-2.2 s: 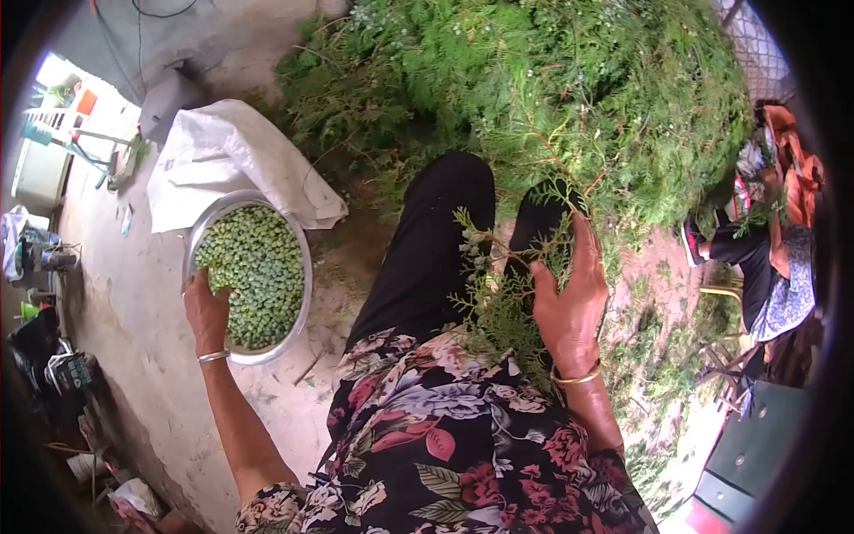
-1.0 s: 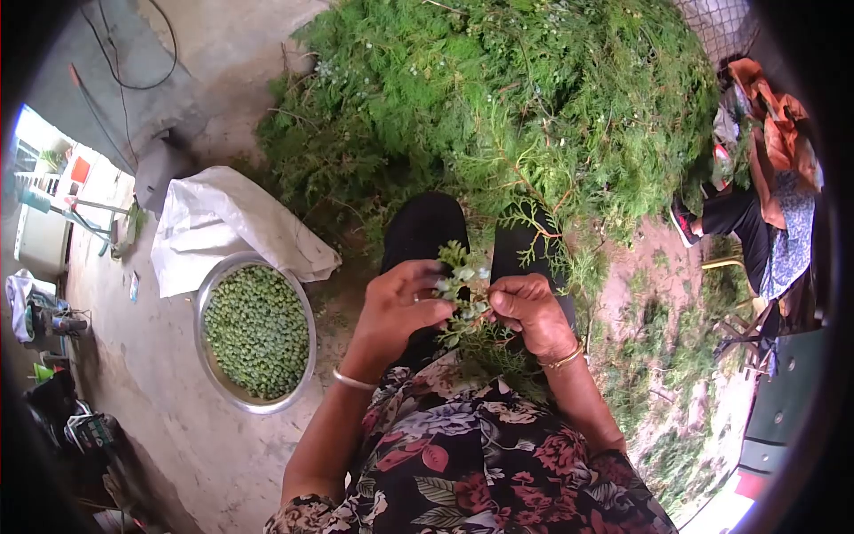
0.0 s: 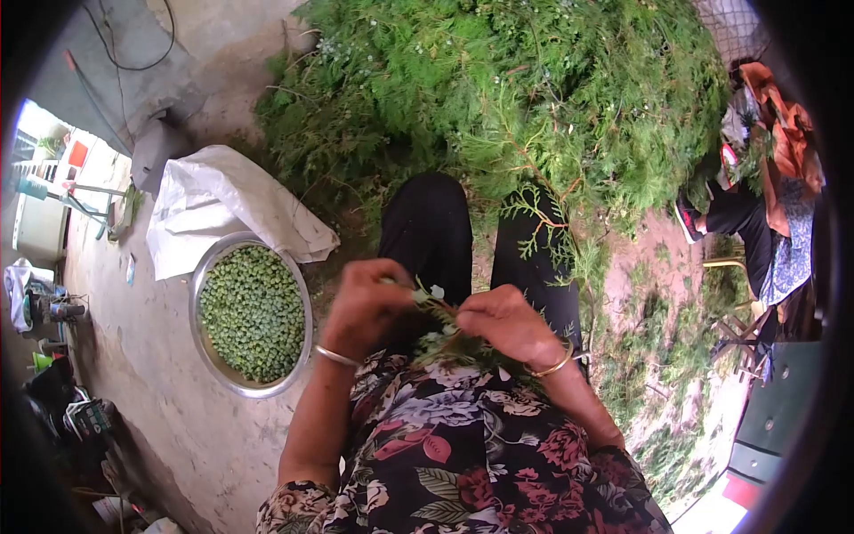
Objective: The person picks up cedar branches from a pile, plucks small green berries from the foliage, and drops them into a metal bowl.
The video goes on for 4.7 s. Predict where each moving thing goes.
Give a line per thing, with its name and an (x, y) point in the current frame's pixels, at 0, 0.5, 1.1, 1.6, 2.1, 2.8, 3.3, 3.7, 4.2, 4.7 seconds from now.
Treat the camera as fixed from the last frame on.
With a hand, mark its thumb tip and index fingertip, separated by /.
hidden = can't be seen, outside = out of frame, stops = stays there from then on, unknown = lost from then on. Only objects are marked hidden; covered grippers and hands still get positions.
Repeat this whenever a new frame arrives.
green cedar branch: (496, 304) (492, 301) (496, 301) (501, 294) (506, 294) (499, 274) (508, 287) (523, 277) (514, 290) (536, 278)
left hand: (404, 289)/(398, 293) (437, 305)/(424, 288) (389, 270)/(383, 266) (275, 301)/(263, 288) (466, 315)/(463, 315) (326, 302)/(307, 268) (434, 307)/(426, 304) (461, 304)/(470, 305) (470, 312)/(470, 302) (376, 263)/(399, 273)
right hand: (457, 322)/(461, 328) (471, 309)/(475, 313) (474, 305)/(478, 313) (485, 293)/(483, 306) (474, 303)/(475, 311) (501, 263)/(494, 277) (498, 277)/(493, 287) (543, 240)/(531, 257) (488, 307)/(492, 294) (540, 278)/(544, 277)

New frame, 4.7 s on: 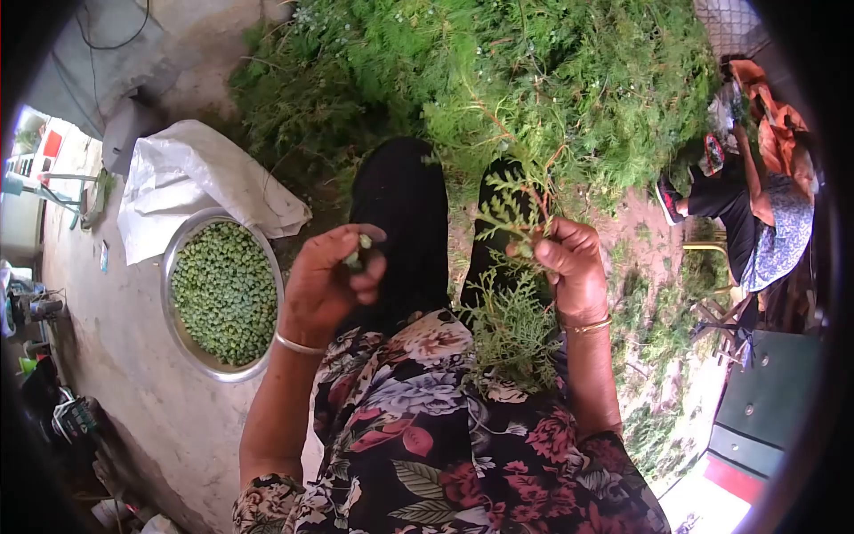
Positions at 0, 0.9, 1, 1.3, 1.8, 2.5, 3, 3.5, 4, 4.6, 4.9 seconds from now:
green cedar branch: (523, 247) (518, 241) (518, 244) (474, 240) (486, 241) (489, 241) (502, 234) (592, 222) (637, 211) (546, 244) (538, 227)
handful of small green berries: (359, 251) (370, 276) (372, 280) (375, 288) (363, 260) (388, 274) hidden hidden hidden hidden hidden
left hand: (349, 230)/(374, 241) (468, 334)/(479, 323) (463, 305)/(466, 300) (403, 312)/(400, 302) (344, 237)/(370, 235) (432, 293)/(431, 286) (393, 271)/(398, 272) (213, 291)/(189, 262) (413, 228)/(415, 218) (508, 181)/(499, 157) (508, 177)/(498, 167)
right hand: (528, 247)/(532, 246) (536, 193)/(533, 203) (532, 197)/(530, 210) (474, 236)/(467, 235) (495, 230)/(483, 230) (493, 244)/(482, 238) (516, 227)/(508, 240) (639, 154)/(627, 155) (688, 162)/(679, 161) (585, 296)/(562, 322) (506, 368)/(500, 335)

